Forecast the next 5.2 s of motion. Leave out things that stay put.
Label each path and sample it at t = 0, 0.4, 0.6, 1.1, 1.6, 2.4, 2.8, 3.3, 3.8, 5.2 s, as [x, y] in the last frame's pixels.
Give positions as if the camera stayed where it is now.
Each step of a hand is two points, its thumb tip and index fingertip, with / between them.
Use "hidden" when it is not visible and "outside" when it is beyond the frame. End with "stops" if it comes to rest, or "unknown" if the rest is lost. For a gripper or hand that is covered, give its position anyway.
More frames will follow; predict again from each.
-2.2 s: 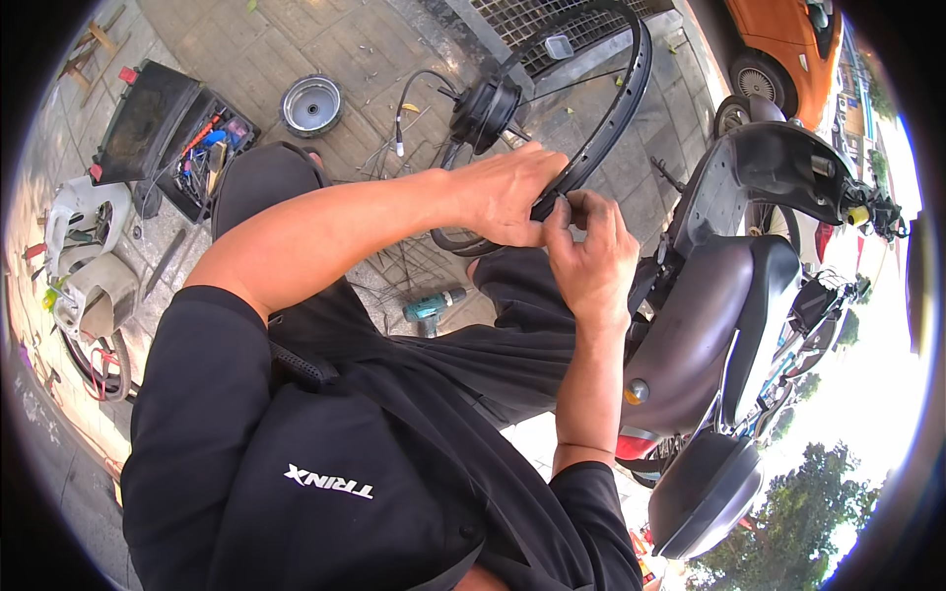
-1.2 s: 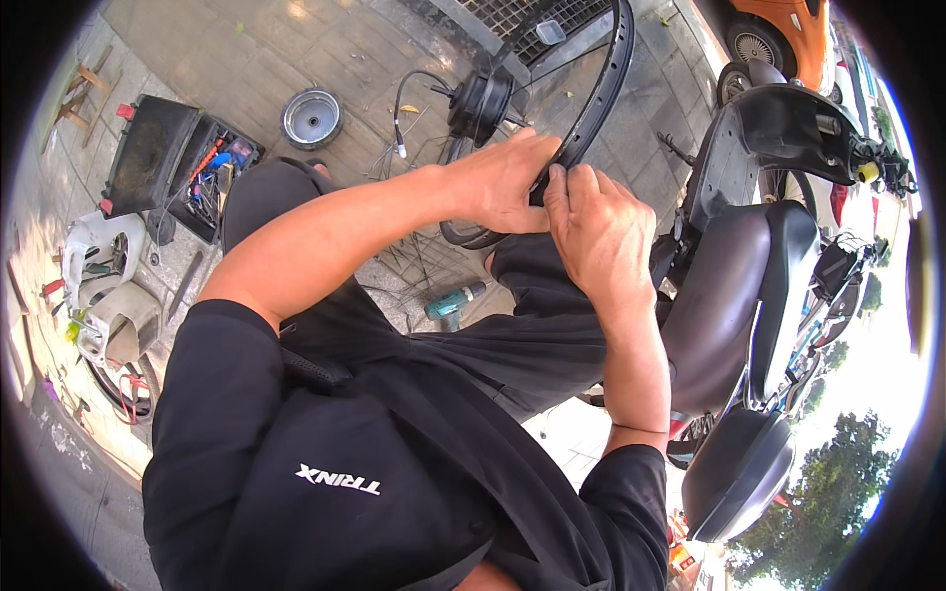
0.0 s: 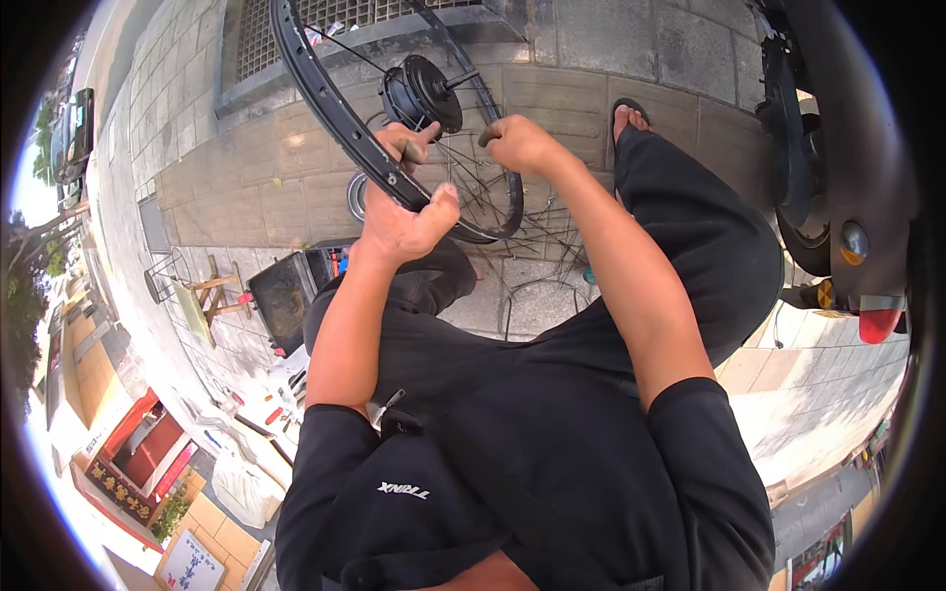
black bicycle wheel rim with hub motor: [418, 98] [435, 85] [425, 71] [412, 84] [414, 87] [397, 76] [399, 74] [404, 71] stops
thin black spoke: hidden hidden hidden hidden hidden [500, 69] [479, 85] [476, 100] [471, 90] [470, 93]
left hand: [454, 188]/[424, 155] [447, 204]/[416, 154] [419, 178]/[380, 126] [409, 167]/[360, 116] [416, 166]/[369, 116] [415, 160]/[378, 121] [406, 162]/[366, 123] stops
right hand: [494, 147]/[488, 146] [450, 191]/[458, 189] [462, 176]/[474, 181] [582, 191]/[580, 181] [573, 214]/[563, 211] [539, 74]/[535, 76] [521, 78]/[515, 75] [517, 91]/[511, 88] [513, 78]/[504, 77] [510, 79]/[503, 77]

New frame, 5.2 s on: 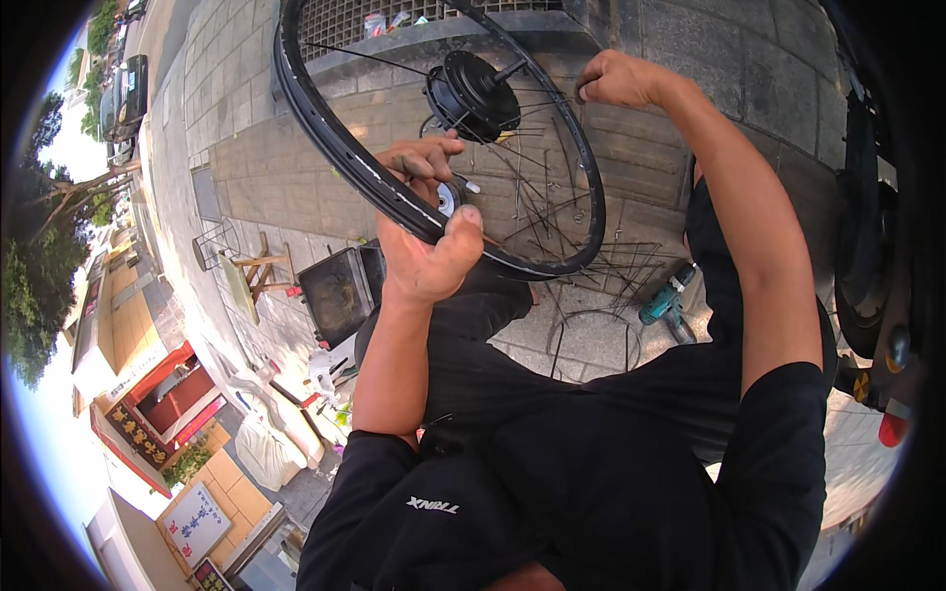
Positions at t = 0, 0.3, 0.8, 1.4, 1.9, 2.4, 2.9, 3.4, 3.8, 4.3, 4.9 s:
black bicycle wheel rim with hub motor: [470, 98] [472, 97] [464, 98] [462, 105] [459, 99] [464, 97] [465, 97] [462, 106] [477, 132] [494, 167] [496, 156]
thin black spoke: [541, 106] [530, 94] [477, 145] [481, 154] hidden hidden hidden hidden hidden hidden hidden
left hand: [471, 214]/[421, 162] [473, 213]/[422, 160] [482, 211]/[433, 159] [485, 199]/[442, 152] [499, 215]/[453, 164] [497, 223]/[453, 170] [506, 222]/[459, 170] [501, 194]/[465, 155] [483, 155]/[451, 119] [451, 154]/[471, 86] [479, 187]/[499, 166]
right hand: [586, 95]/[578, 90] [574, 68]/[568, 61] [517, 107]/[506, 99] [478, 170]/[489, 190] [478, 164]/[480, 170] [467, 182]/[473, 189] [511, 228]/[519, 237] [548, 216]/[552, 233] [560, 241]/[549, 254] [538, 244]/[541, 261] [527, 209]/[518, 227]

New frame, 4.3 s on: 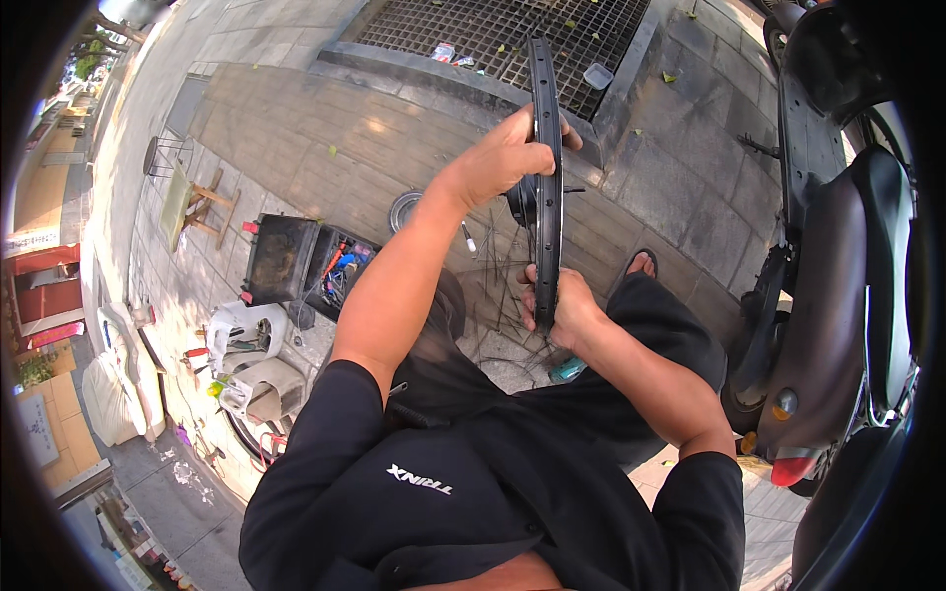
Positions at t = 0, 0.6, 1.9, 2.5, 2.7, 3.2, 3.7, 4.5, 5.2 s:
black bicycle wheel rim with hub motor: [542, 189] [554, 181] [547, 180] [520, 176] [514, 173] [523, 170] [525, 175] [543, 188] [566, 170]
left hand: [550, 161]/[569, 134] [559, 187]/[562, 185] [581, 266]/[554, 185] [562, 243]/[550, 179] [555, 234]/[546, 184] [559, 253]/[552, 197] [553, 259]/[546, 195] [560, 224]/[543, 194] [547, 259]/[544, 212]
right hand: [530, 261]/[523, 278] [541, 229]/[527, 241] [548, 195]/[530, 197] [566, 189]/[563, 186] [531, 210]/[527, 186] [531, 212]/[531, 197] [534, 211]/[530, 198] [602, 200]/[610, 202] [547, 309]/[549, 305]

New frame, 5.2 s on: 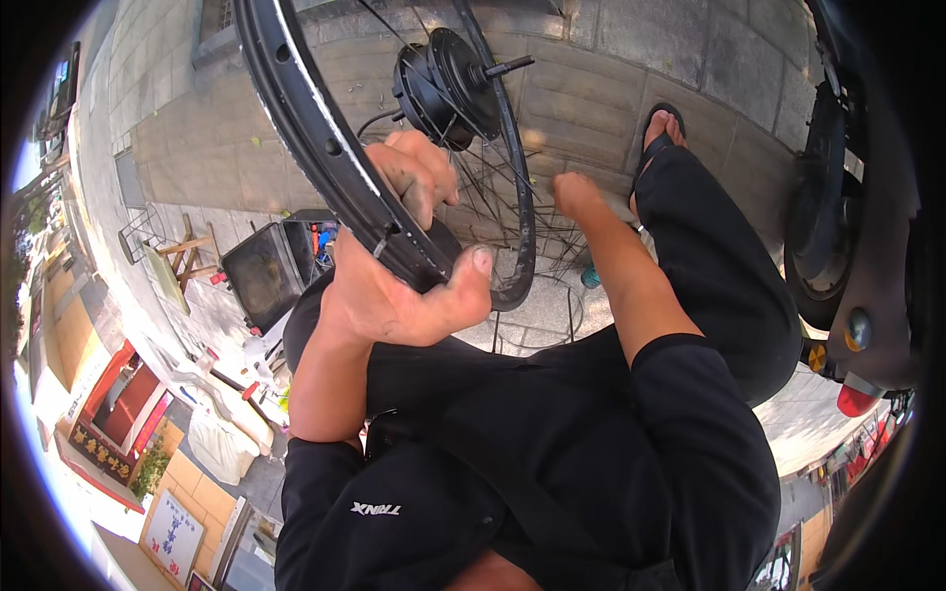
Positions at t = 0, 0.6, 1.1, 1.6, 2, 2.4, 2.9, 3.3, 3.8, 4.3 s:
black bicycle wheel rim with hub motor: [443, 89] [440, 85] [437, 91] [431, 117] [425, 122] [434, 105] [482, 70] [486, 67] [450, 70] [434, 103]
left hand: [472, 256]/[425, 196] [486, 268]/[445, 205] [497, 256]/[459, 210] [514, 224]/[485, 184] [537, 227]/[523, 132] [541, 225]/[511, 125] [508, 213]/[473, 131] [501, 195]/[478, 125] [519, 197]/[498, 126] [538, 217]/[529, 139]
right hand: [560, 198]/[561, 190] [563, 208]/[556, 195] [593, 136]/[594, 128] [533, 171]/[527, 107] [503, 223]/[476, 204] [495, 229]/[473, 202] [474, 235]/[460, 203] [464, 225]/[448, 198] [477, 222]/[445, 204] [502, 216]/[497, 189]

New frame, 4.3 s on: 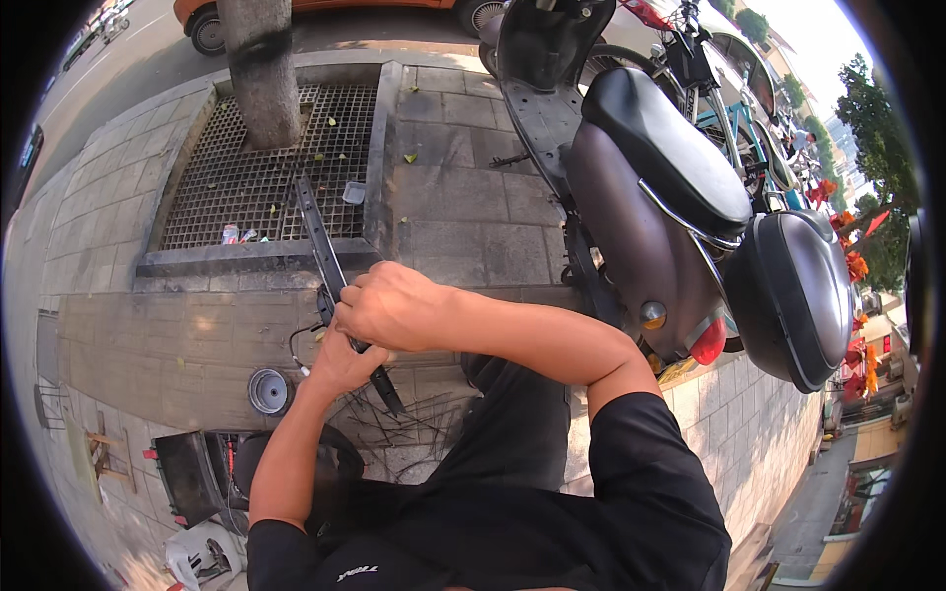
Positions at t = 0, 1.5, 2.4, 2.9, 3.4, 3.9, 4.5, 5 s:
black bicycle wheel rim with hub motor: [334, 295] [313, 326] [326, 326] [312, 329] [300, 335] [286, 314] [296, 306] [309, 314]
left hand: [385, 351]/[374, 319] [393, 349]/[375, 303] [409, 360]/[393, 327] [411, 362]/[391, 326] [374, 348]/[345, 313] [329, 321]/[310, 306] [306, 289]/[289, 276] [300, 274]/[295, 258]
right hand: [366, 331]/[362, 316] [367, 327]/[378, 311] [387, 318]/[383, 325] [320, 334]/[347, 335] [340, 311]/[351, 317] [360, 343]/[359, 354] [323, 378]/[337, 385] [303, 361]/[334, 366]

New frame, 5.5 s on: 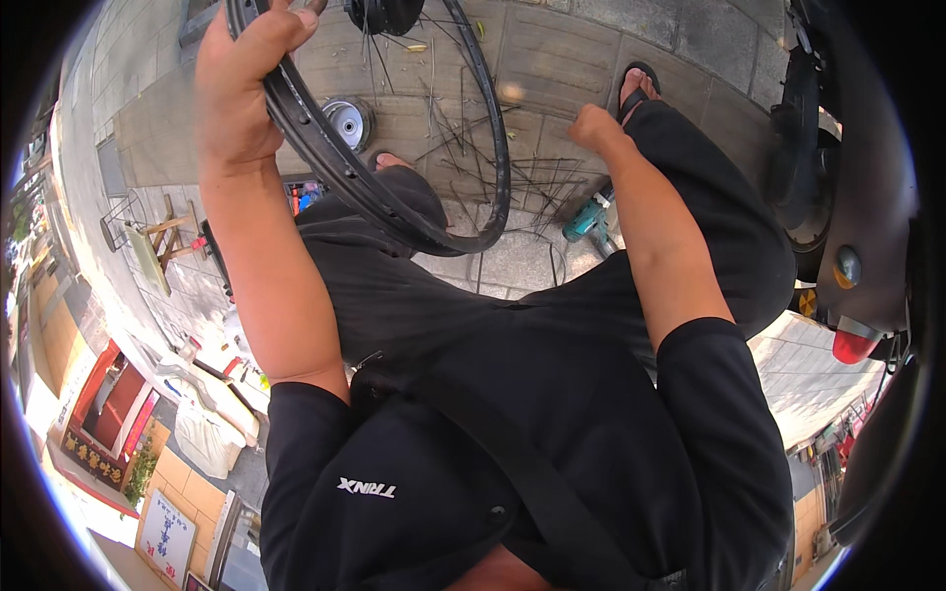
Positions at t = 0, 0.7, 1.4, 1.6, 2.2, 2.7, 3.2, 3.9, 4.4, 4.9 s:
black bicycle wheel rim with hub motor: [381, 30] outside outside outside outside outside [390, 36] outside outside outside
thin black spoke: hidden hidden [471, 20] [457, 23] [435, 21] [415, 39] hidden hidden hidden hidden
left hand: [292, 5]/outside [290, 65]/outside [273, 52]/outside [271, 44]/outside [279, 38]/outside [288, 35]/outside outside [340, 15]/[349, 22] [291, 31]/[302, 27] [332, 62]/[331, 46]
right hand: [570, 124]/[582, 125] [569, 123]/[579, 121] [536, 11]/[529, 16] [525, 18]/[519, 24] [499, 9]/[488, 13] [426, 57]/[441, 52] [349, 74]/[382, 87] [412, 99]/[425, 102] [385, 119]/[407, 115] [347, 86]/[373, 82]

